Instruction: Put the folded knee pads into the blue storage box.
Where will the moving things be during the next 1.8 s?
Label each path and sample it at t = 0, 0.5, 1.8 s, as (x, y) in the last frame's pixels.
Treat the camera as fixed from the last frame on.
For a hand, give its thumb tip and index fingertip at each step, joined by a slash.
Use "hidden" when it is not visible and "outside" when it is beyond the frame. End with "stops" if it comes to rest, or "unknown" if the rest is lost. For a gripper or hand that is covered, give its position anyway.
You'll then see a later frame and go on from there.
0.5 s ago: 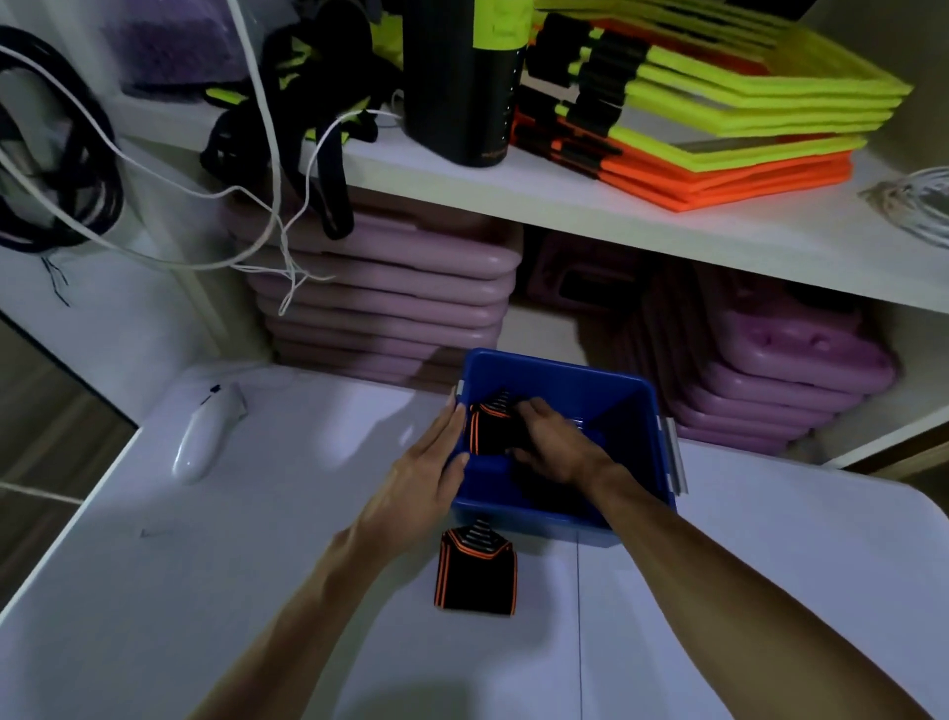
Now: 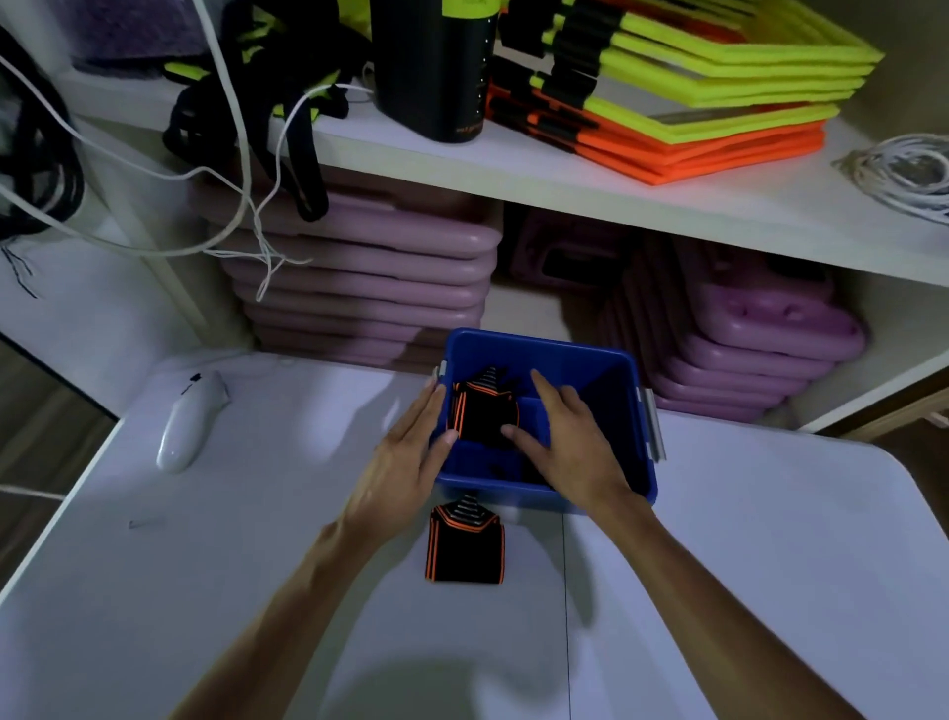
black and orange folded knee pad: (466, 543) (467, 551) (544, 416)
left hand: (445, 436)/(436, 389) (460, 579)/(451, 512) (478, 415)/(466, 364)
right hand: (510, 427)/(540, 373) (468, 597)/(485, 505) (570, 430)/(558, 386)

